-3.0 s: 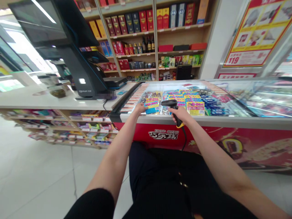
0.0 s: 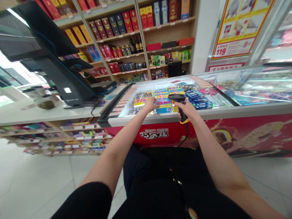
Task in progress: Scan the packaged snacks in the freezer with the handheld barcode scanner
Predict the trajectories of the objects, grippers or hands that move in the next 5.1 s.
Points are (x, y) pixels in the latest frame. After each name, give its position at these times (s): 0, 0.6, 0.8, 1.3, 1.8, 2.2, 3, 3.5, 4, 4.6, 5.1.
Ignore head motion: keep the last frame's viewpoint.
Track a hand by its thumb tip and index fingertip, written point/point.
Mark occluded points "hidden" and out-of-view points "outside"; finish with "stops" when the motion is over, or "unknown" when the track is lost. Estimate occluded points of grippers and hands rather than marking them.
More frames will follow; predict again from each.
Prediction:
black and yellow barcode scanner: (180, 103) (180, 102) (176, 102) (164, 106) (158, 108) (156, 108) (158, 108) (164, 105) (179, 101) (182, 102) (182, 101)
yellow snack packet: (141, 101) (141, 100) (142, 100) (142, 106) (140, 108) (138, 107) (138, 104) (143, 103) (162, 108) stops
left hand: (159, 108)/(156, 102) (143, 97)/(141, 97) (146, 99)/(143, 99) (146, 105)/(143, 106) (139, 114)/(136, 105) (138, 109)/(135, 108) (137, 105)/(134, 104) (142, 103)/(139, 103) (161, 109)/(157, 106) (158, 106)/(157, 103) (160, 109)/(158, 105)
right hand: (174, 104)/(177, 107) (172, 103)/(176, 107) (171, 104)/(174, 107) (159, 108)/(163, 110) (152, 110)/(157, 112) (151, 110)/(155, 112) (152, 111)/(156, 114) (158, 107)/(162, 110) (172, 102)/(177, 105) (175, 102)/(178, 106) (175, 101)/(179, 105)

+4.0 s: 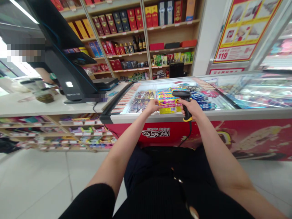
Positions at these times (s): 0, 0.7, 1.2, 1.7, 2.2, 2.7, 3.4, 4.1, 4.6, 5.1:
black and yellow barcode scanner: (185, 100) (187, 102) (187, 101) (185, 102) (179, 103) (177, 105) (178, 105) (178, 104) (168, 108) (165, 108)
yellow snack packet: (167, 106) (167, 103) (167, 105) (167, 106) (166, 106) (166, 106) (166, 106) (165, 105) (150, 101) (147, 100)
left hand: (165, 108)/(161, 105) (161, 105)/(161, 102) (163, 108)/(162, 104) (160, 102)/(160, 102) (149, 105)/(149, 104) (148, 107)/(149, 104) (158, 103)/(156, 108) (161, 106)/(157, 108) (148, 101)/(145, 104) (145, 101)/(142, 103)
right hand: (178, 101)/(182, 105) (180, 102)/(183, 105) (180, 101)/(183, 105) (179, 103)/(182, 106) (173, 104)/(177, 108) (172, 106)/(175, 108) (173, 107)/(176, 111) (173, 105)/(176, 109) (163, 111)/(168, 112) (160, 112)/(164, 114)

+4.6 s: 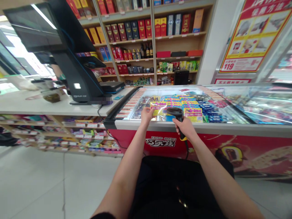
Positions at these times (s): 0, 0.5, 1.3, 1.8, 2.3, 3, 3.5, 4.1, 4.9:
black and yellow barcode scanner: (177, 117) (174, 118) (175, 116) (174, 111) (173, 106) (181, 107) (181, 108) (180, 116) (176, 115)
blue snack packet: (170, 117) (170, 117) (170, 117) (170, 117) (170, 117) (172, 116) (170, 115) (161, 107) (159, 107)
yellow snack packet: (158, 109) (155, 108) (151, 103) (152, 99) stops
left hand: (154, 108)/(151, 110) (152, 107)/(148, 110) (149, 105)/(146, 104) (148, 102)/(146, 99) (155, 101)/(152, 100) (172, 115)/(165, 111) (168, 114)/(162, 113) (160, 108)/(155, 108) (156, 106)/(153, 105)
right hand: (172, 120)/(176, 122) (168, 121)/(173, 124) (169, 118)/(174, 121) (168, 113)/(172, 116) (168, 107)/(171, 111) (175, 107)/(179, 111) (175, 108)/(179, 111) (175, 118)/(178, 123) (170, 117)/(174, 123)

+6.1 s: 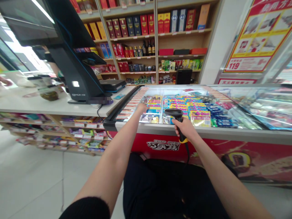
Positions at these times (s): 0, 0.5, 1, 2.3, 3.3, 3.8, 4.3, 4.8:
black and yellow barcode scanner: (177, 119) (178, 118) (180, 117) (196, 119) (192, 120) (182, 117) (179, 117) (179, 118)
blue snack packet: (174, 120) (174, 120) (174, 120) (179, 119) (170, 110) (161, 108) (153, 109) (154, 108)
right hand: (171, 121)/(176, 125) (172, 120)/(177, 124) (174, 119)/(179, 123) (188, 119)/(192, 123) (185, 122)/(190, 128) (176, 118)/(181, 123) (172, 119)/(176, 123) (173, 119)/(177, 124)

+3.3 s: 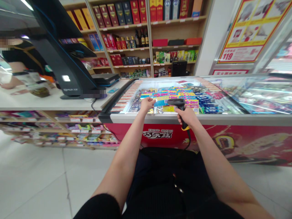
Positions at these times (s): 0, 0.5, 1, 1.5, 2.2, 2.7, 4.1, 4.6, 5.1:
black and yellow barcode scanner: (180, 108) (172, 106) (168, 106) (168, 106) (181, 107) (189, 108) (170, 108) (164, 109) (167, 109)
blue snack packet: (161, 100) (152, 98) (145, 100) (145, 99) (148, 101) (148, 101) hidden hidden hidden
yellow snack packet: (169, 109) (169, 109) (169, 109) (169, 109) (169, 109) (172, 106) (151, 101) (144, 106) (145, 107)
left hand: (156, 101)/(153, 102) (149, 100)/(145, 101) (142, 100)/(140, 100) (141, 101)/(140, 100) (149, 97)/(147, 97) (169, 109)/(163, 107) (149, 104)/(146, 104) (141, 107)/(138, 107) (144, 108)/(140, 107)
right hand: (174, 110)/(178, 115) (166, 107)/(170, 111) (162, 108)/(166, 112) (163, 108)/(167, 112) (175, 108)/(179, 112) (182, 110)/(186, 113) (166, 109)/(169, 113) (159, 110)/(162, 114) (162, 110)/(165, 113)

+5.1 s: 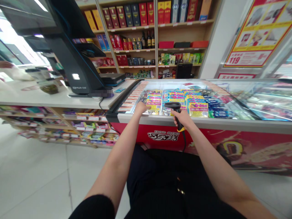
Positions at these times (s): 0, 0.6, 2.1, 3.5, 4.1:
black and yellow barcode scanner: (176, 111) (191, 111) (197, 113) (181, 112) (184, 112)
yellow snack packet: hidden (179, 110) (176, 107) (151, 111) (153, 108)
left hand: (150, 109)/(147, 108) (168, 105)/(164, 106) (172, 107)/(168, 107) (152, 114)/(146, 110) (153, 111)/(149, 106)
right hand: (170, 111)/(174, 115) (184, 112)/(189, 117) (191, 116)/(195, 122) (176, 115)/(180, 118) (179, 114)/(183, 119)

